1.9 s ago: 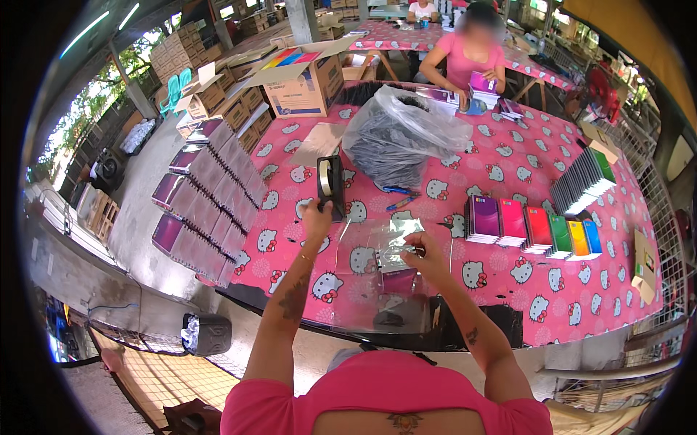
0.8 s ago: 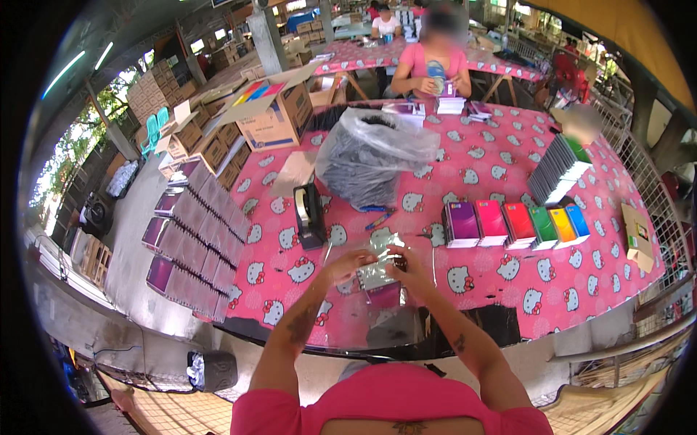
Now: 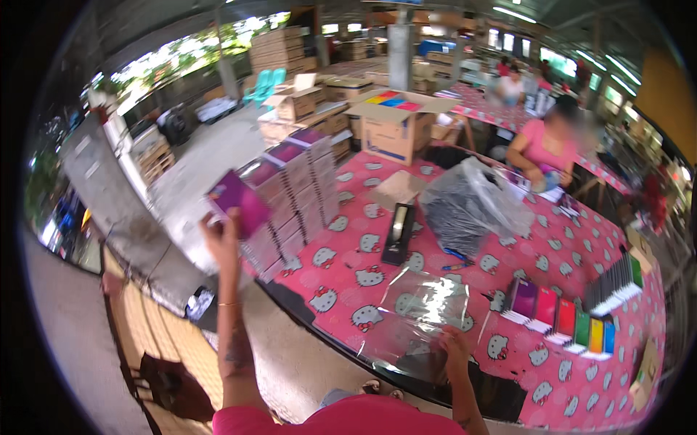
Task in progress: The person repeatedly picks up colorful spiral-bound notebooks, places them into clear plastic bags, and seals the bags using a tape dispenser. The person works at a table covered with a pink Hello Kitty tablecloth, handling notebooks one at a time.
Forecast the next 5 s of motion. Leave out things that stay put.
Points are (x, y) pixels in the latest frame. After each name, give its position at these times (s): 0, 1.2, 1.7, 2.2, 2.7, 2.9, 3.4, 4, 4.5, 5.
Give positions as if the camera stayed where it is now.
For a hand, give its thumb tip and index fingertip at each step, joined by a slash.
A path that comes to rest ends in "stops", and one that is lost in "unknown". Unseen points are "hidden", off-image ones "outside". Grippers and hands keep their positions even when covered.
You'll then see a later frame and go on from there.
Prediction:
notebook bundle with blue back cover: hidden (606, 337) (558, 379) (548, 377) stops
yellow spiral notebook: hidden (589, 336) (597, 360) (583, 376) (583, 376) (583, 376) (583, 376) (583, 376) hidden hidden
red spiral notebook: hidden (577, 315) (577, 315) (571, 313) (538, 377) (538, 377) hidden hidden hidden hidden
pink spiral notebook: hidden (558, 303) (558, 303) (566, 302) (569, 378) (580, 373) (580, 373) hidden hidden hidden
green spiral notebook: hidden (598, 324) (598, 324) (598, 324) (598, 324) (594, 327) (547, 376) (539, 379) hidden hidden
red spiral notebook: hidden hidden hidden hidden (560, 314) (563, 314) (559, 332) (528, 375) hidden hidden
yellow spiral notebook: hidden hidden (601, 332) (601, 332) (601, 332) (601, 332) (601, 332) (604, 342) (548, 384) (548, 384)
green spiral notebook: hidden hidden hidden hidden hidden hidden (598, 328) (586, 325) (531, 374) (522, 374)
blue spiral notebook: hidden hidden (615, 336) (615, 336) (615, 336) (615, 336) (615, 336) (615, 336) (615, 336) (559, 365)
left hand: (240, 218)/(225, 215) (572, 365)/(585, 350) (592, 347)/(596, 340) (548, 318)/(551, 307) (546, 363)/(529, 364) (560, 341)/(557, 332) (550, 353)/(560, 345) (576, 334)/(581, 329) (523, 363)/(530, 350) (534, 304)/(542, 302)
right hand: (445, 335)/(444, 327) (596, 360)/(605, 344) (540, 397)/(542, 390) (560, 336)/(565, 320) (552, 367)/(558, 354) (575, 346)/(582, 334) (537, 386)/(543, 373) (587, 363)/(594, 356) (573, 362)/(584, 347) (561, 371)/(566, 365)

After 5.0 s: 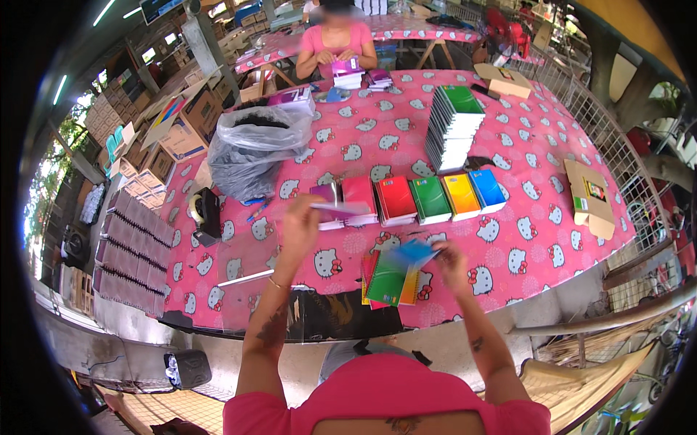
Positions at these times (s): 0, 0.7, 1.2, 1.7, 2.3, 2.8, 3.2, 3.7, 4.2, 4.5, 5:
notebook bundle with blue back cover: (389, 279) (357, 282) (217, 295) (226, 303) (234, 297) (237, 296) (239, 299) (229, 295) (244, 295) (238, 295) (256, 286)
blue spiral notebook: (414, 254) (376, 265) hidden hidden hidden hidden hidden hidden hidden hidden hidden
purple spiral notebook: (339, 208) (366, 278) hidden hidden hidden hidden hidden hidden hidden hidden hidden
left hand: (319, 213)/(326, 205) (336, 297)/(336, 275) (235, 317)/(220, 287) (235, 313)/(225, 288) (245, 311)/(235, 284) (246, 312)/(238, 286) (249, 314)/(241, 289) (244, 312)/(231, 280) (257, 313)/(245, 278) (253, 314)/(230, 275) (251, 278)/(254, 279)
right hand: (440, 254)/(437, 247) (370, 277)/(371, 268) (220, 308)/(220, 288) (142, 417)/(125, 407) (239, 269)/(222, 247) (267, 271)/(243, 252) (310, 362)/(317, 358) (243, 315)/(255, 270) (248, 311)/(257, 277) (251, 315)/(258, 280) (274, 286)/(284, 282)

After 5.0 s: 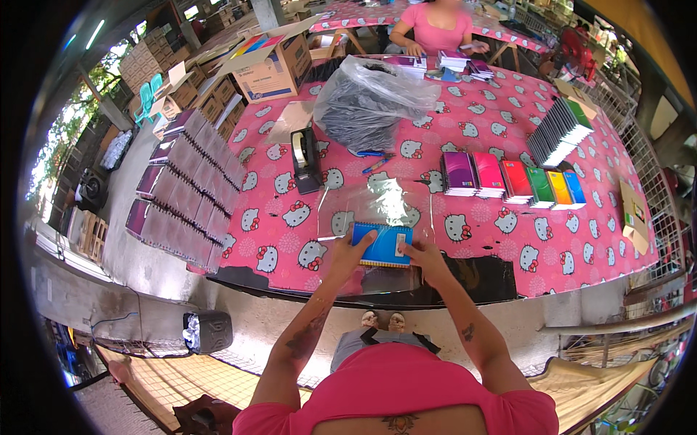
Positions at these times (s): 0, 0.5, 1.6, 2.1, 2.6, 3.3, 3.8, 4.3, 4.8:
notebook bundle with blue back cover: (381, 245) (382, 239) (385, 241) (385, 241) (385, 241) (385, 241) (385, 241) (384, 242) (362, 227)
left hand: (372, 235)/(362, 238) (374, 229)/(358, 230) (350, 231)/(356, 241) (351, 235)/(355, 243) (349, 235)/(349, 237) (342, 244)/(342, 236) (332, 239)/(326, 232) (360, 235)/(356, 236) (343, 231)/(337, 227)
right hand: (401, 246)/(400, 244) (409, 242)/(415, 236) (417, 238)/(413, 234) (424, 227)/(427, 213) (423, 245)/(427, 235) (428, 245)/(434, 233) (415, 227)/(411, 228) (412, 228)/(408, 233) (384, 213)/(381, 217)

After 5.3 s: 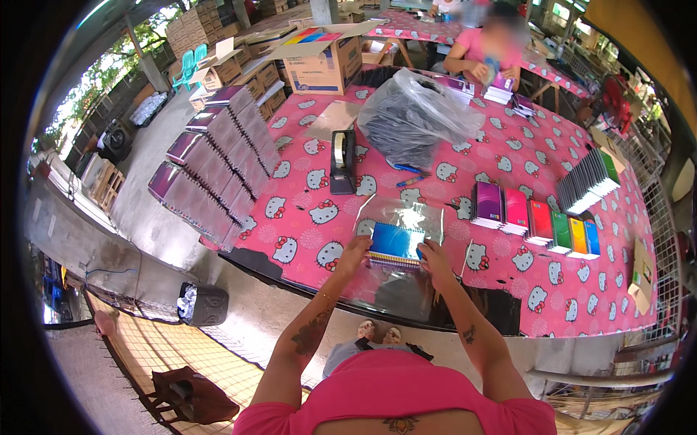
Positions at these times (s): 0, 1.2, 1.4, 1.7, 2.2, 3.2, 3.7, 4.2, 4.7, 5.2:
clear plastic wrapping sheet: (394, 252) (392, 250) (393, 249) (392, 245) (392, 250) (395, 236) (396, 236) (396, 237) (397, 233) (403, 231)
left hand: (366, 239)/(369, 237) (357, 288)/(361, 284) (358, 282)/(362, 278) (359, 278)/(363, 271) (359, 290)/(362, 282) (361, 234)/(362, 233) (363, 237)/(364, 238) (359, 235)/(360, 234) (391, 214)/(389, 212) (397, 211)/(399, 204)
right hand: (418, 243)/(419, 240) (412, 297)/(412, 292) (414, 294)/(416, 289) (413, 295)/(416, 286) (425, 296)/(425, 293) (435, 254)/(432, 257) (427, 254)/(424, 259) (435, 255)/(437, 251) (373, 278)/(379, 255) (377, 276)/(381, 254)

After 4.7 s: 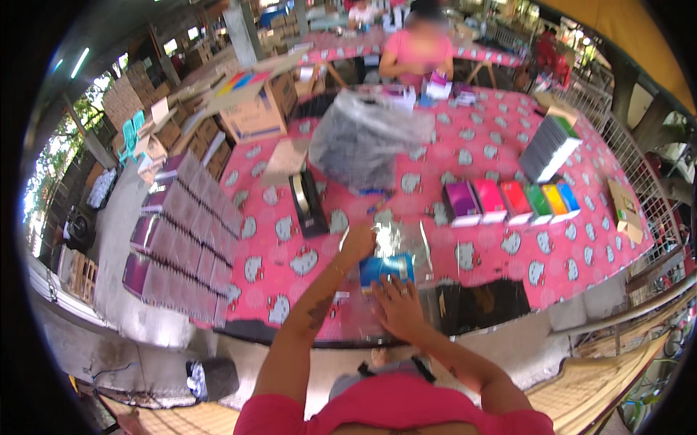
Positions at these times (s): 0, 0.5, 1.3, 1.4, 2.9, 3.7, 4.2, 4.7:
left hand: (375, 239)/(373, 238) (381, 235)/(380, 228) (388, 270)/(385, 271) (388, 272)/(385, 272) (376, 291)/(368, 271) (308, 234)/(308, 235) (392, 279)/(375, 284) (389, 285)/(390, 270)
right hand: (377, 309)/(377, 285) (381, 305)/(379, 283) (379, 309)/(378, 290) (379, 308)/(378, 291) (405, 290)/(402, 274) (406, 291)/(405, 277) (402, 294)/(400, 277) (393, 230)/(390, 238)

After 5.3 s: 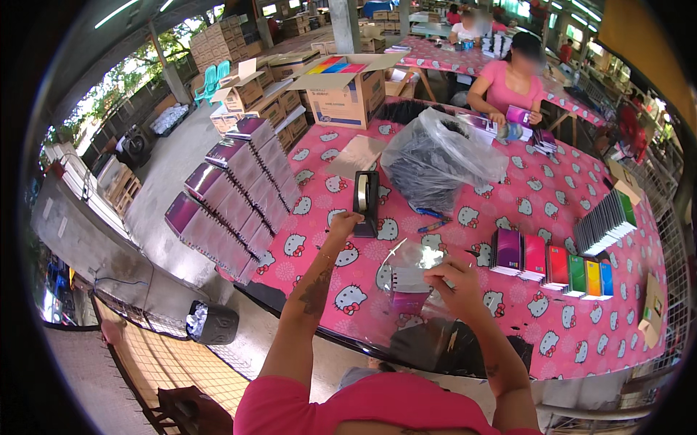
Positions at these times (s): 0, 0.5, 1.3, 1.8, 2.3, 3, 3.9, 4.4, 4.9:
left hand: (359, 217)/(357, 214) (369, 249)/(373, 243) (423, 275)/(432, 259) (407, 281)/(412, 259) (408, 283)/(410, 267) (362, 220)/(362, 219) (351, 232)/(348, 231) (411, 267)/(401, 268) (423, 295)/(423, 261)
right hand: (430, 280)/(430, 274) (397, 291)/(403, 272) (419, 308)/(417, 288) (424, 277)/(420, 263) (417, 290)/(421, 272) (421, 278)/(429, 263) (421, 278)/(431, 262) (418, 278)/(428, 259) (427, 292)/(419, 291)

